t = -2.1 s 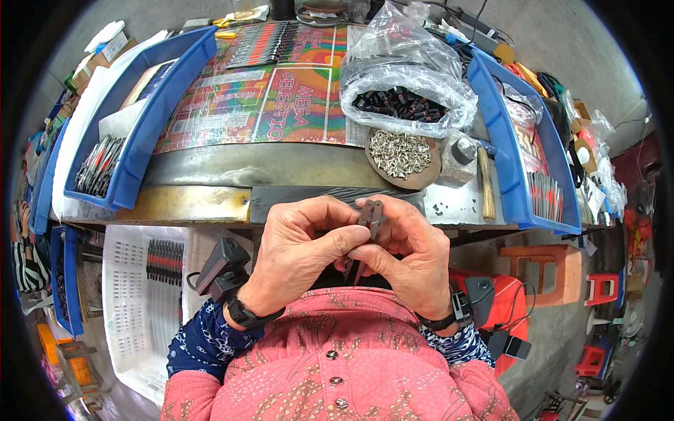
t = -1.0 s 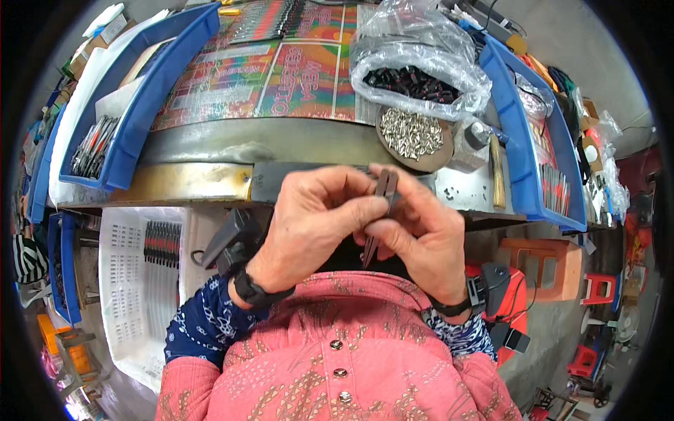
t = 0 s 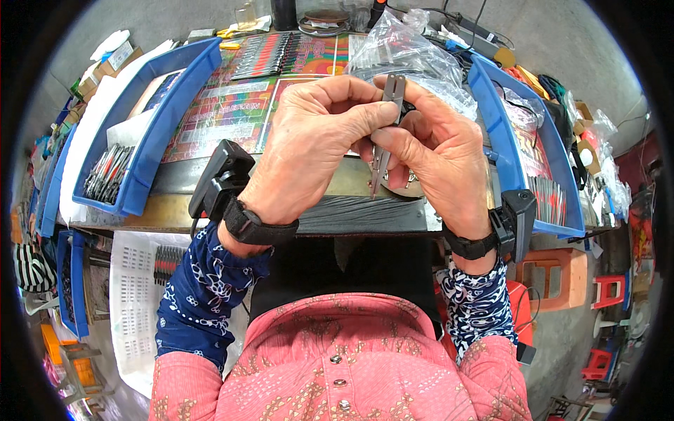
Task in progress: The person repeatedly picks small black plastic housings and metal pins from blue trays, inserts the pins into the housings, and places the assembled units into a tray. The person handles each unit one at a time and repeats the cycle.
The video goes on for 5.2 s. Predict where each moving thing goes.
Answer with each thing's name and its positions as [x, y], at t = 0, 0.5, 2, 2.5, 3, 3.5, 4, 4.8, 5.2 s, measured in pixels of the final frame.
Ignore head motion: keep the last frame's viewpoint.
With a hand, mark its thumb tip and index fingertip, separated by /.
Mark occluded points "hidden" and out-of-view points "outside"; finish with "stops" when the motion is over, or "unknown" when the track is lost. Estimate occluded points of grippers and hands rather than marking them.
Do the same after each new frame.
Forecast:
pair of grey and red metal compass legs: [385, 132] [380, 145] [331, 200] [328, 199] [326, 202] [337, 223] [346, 244] [346, 261] [345, 269]
black plastic compass head housing: hidden hidden hidden hidden hidden [416, 190] [390, 224] [371, 253] [366, 263]
left hand: [391, 106]/[391, 103] [383, 121]/[386, 117] [344, 204]/[343, 189] [340, 205]/[339, 187] [341, 208]/[337, 190] [350, 227]/[347, 209] [353, 251]/[356, 231] [350, 267]/[355, 250] [350, 275]/[352, 260]
right hand: [374, 129]/[375, 86] [370, 142]/[369, 105] [438, 122]/[437, 115] [422, 128]/[421, 116] [425, 119]/[425, 109] [408, 200]/[409, 178] [392, 227]/[389, 211] [371, 259]/[367, 245] [365, 270]/[364, 253]

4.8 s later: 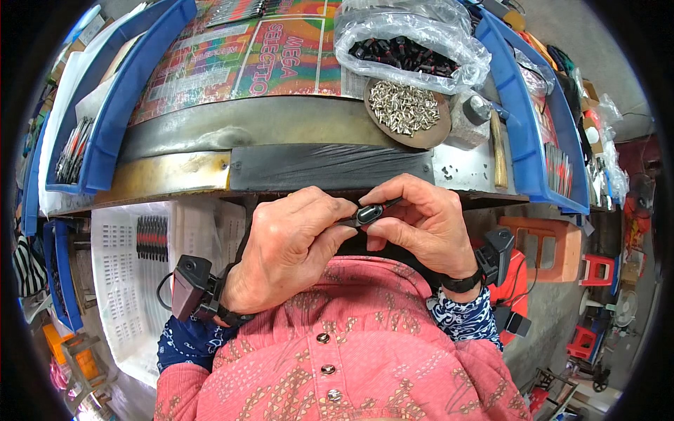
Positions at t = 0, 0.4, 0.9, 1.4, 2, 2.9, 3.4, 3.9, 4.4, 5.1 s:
pair of grey and red metal compass legs: [339, 223] [338, 232] [338, 240] [340, 237] [342, 233] [329, 202] [321, 189] [323, 199] [335, 213] hidden
black plastic compass head housing: [370, 214] [363, 225] [363, 233] [358, 240] [363, 230] [363, 195] [352, 180] [357, 190] [365, 203] [364, 208]
left hand: [344, 230]/[350, 211] [344, 240]/[347, 222] [343, 244]/[346, 227] [341, 251]/[346, 234] [349, 240]/[347, 224] [346, 211]/[344, 188] [337, 197]/[335, 174] [342, 206]/[337, 185] [349, 220]/[347, 201] [351, 225]/[349, 204]
right hand: [370, 221]/[365, 204] [362, 234]/[361, 213] [368, 238]/[366, 222] [363, 246]/[359, 230] [367, 233]/[364, 218] [418, 167]/[423, 145] [415, 154]/[419, 134] [421, 150]/[423, 141] [380, 197]/[386, 189] [376, 202]/[382, 194]

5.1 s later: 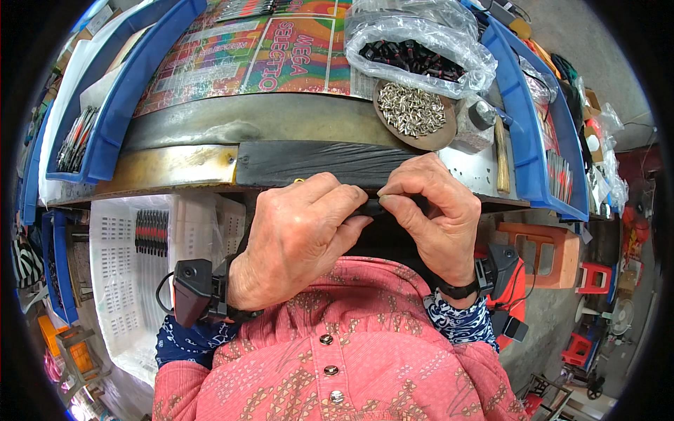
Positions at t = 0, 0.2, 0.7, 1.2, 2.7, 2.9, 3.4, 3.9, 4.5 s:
pair of grey and red metal compass legs: hidden hidden hidden hidden hidden [345, 179] [343, 182] [341, 191] [338, 202]
black plastic compass head housing: [371, 207] [370, 208] [371, 206] [368, 203] [370, 177] [364, 173] [363, 177] [362, 182] [369, 192]
left hand: [357, 224]/[356, 203] [355, 225]/[357, 202] [356, 220]/[361, 200] [356, 215]/[361, 196] [353, 192]/[355, 172] [348, 189]/[349, 169] [347, 191]/[346, 171] [345, 200]/[342, 181] [352, 210]/[348, 190]
right hand: [383, 201]/[389, 194] [383, 200]/[388, 191] [380, 201]/[373, 199] [374, 197]/[363, 197] [421, 162]/[427, 140] [422, 156]/[426, 131] [421, 155]/[426, 140] [425, 150]/[424, 144] [396, 194]/[402, 185]

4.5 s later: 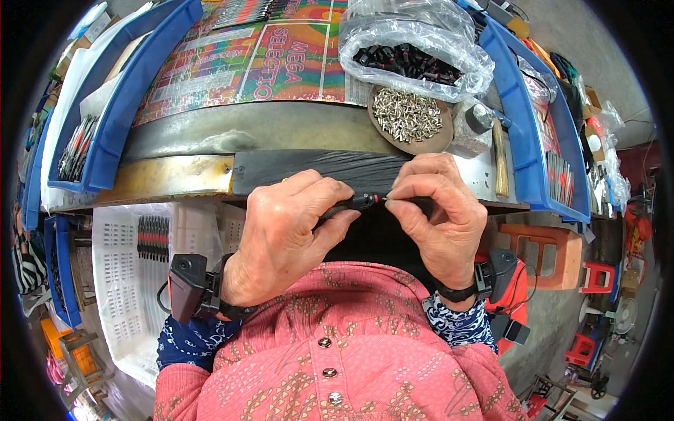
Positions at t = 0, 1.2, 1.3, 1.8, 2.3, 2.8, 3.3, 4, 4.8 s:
pair of grey and red metal compass legs: [333, 210] hidden hidden hidden hidden hidden hidden hidden [231, 74]
black plastic compass head housing: [363, 200] [366, 199] [368, 199] [360, 207] [364, 203] [364, 200] [361, 209] [361, 203] [255, 66]
left hand: [347, 218]/[342, 199] [344, 212]/[349, 192] [344, 213]/[349, 194] [344, 219]/[348, 204] [348, 214]/[350, 200] [344, 212]/[346, 198] [347, 216]/[351, 205] [347, 214]/[348, 201] [244, 78]/[237, 61]
right hand: [390, 202]/[396, 193] [370, 205]/[380, 192] [368, 204]/[381, 184] [370, 198]/[358, 200] [370, 192]/[362, 193] [375, 188]/[359, 193] [365, 198]/[361, 201] [372, 192]/[360, 196] [425, 170]/[422, 163]

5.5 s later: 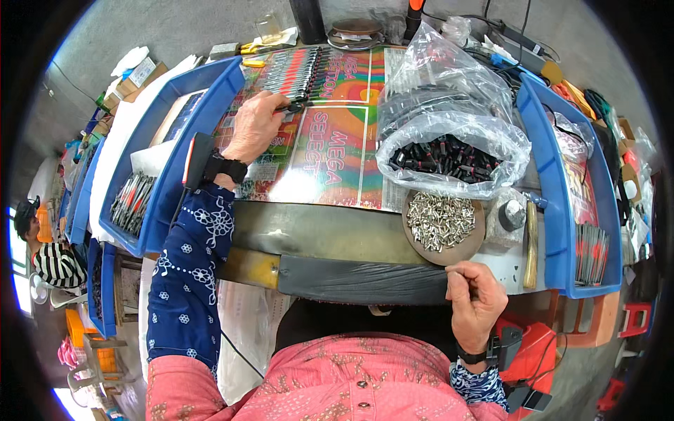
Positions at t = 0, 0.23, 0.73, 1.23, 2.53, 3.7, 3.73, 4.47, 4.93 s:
grey metal compass leg with clamp end: hidden hidden hidden hidden hidden hidden hidden [248, 206] [284, 242]
left hand: [279, 113]/[283, 102] [283, 110]/[289, 98] [280, 102]/[286, 94] [209, 168]/[212, 160] [148, 176]/[143, 177] [169, 179]/[171, 167] [173, 180]/[175, 168] [244, 216]/[249, 207] [283, 243]/[290, 233]
right hand: [449, 274]/[450, 270] [448, 277]/[451, 271] [453, 275]/[454, 270] [465, 262]/[462, 261] [491, 280]/[495, 277] [566, 228]/[564, 213] [566, 228]/[563, 215] [566, 231]/[572, 232] [598, 233]/[601, 242]

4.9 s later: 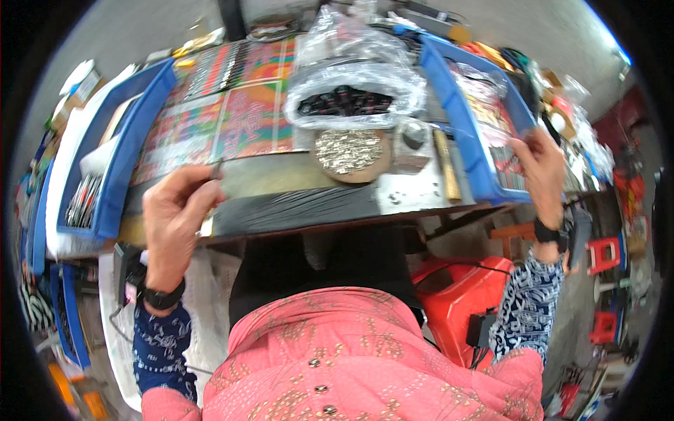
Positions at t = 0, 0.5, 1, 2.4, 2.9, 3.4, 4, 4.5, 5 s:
grey metal compass leg with clamp end: [213, 184] [285, 239] [304, 246] [312, 249] [305, 200] [294, 144] [293, 135] [293, 141] [286, 219]
grey and red pointed compass leg: hidden [373, 229] [326, 246] [319, 251] [312, 202] [302, 144] [299, 135] [300, 141] [292, 221]
left hand: [212, 184]/[218, 177] [291, 223]/[293, 215] [307, 238]/[310, 234] [313, 240]/[318, 238] [305, 186]/[313, 179] [297, 122]/[305, 118] [293, 114]/[300, 111] [296, 121]/[300, 119] [300, 201]/[304, 203]
right hand: [513, 140]/[520, 148] [363, 223]/[367, 221] [317, 255]/[310, 213] [312, 257]/[307, 217] [300, 205]/[292, 170] [286, 146]/[284, 116] [281, 136]/[277, 105] [284, 144]/[281, 111] [310, 180]/[303, 165]

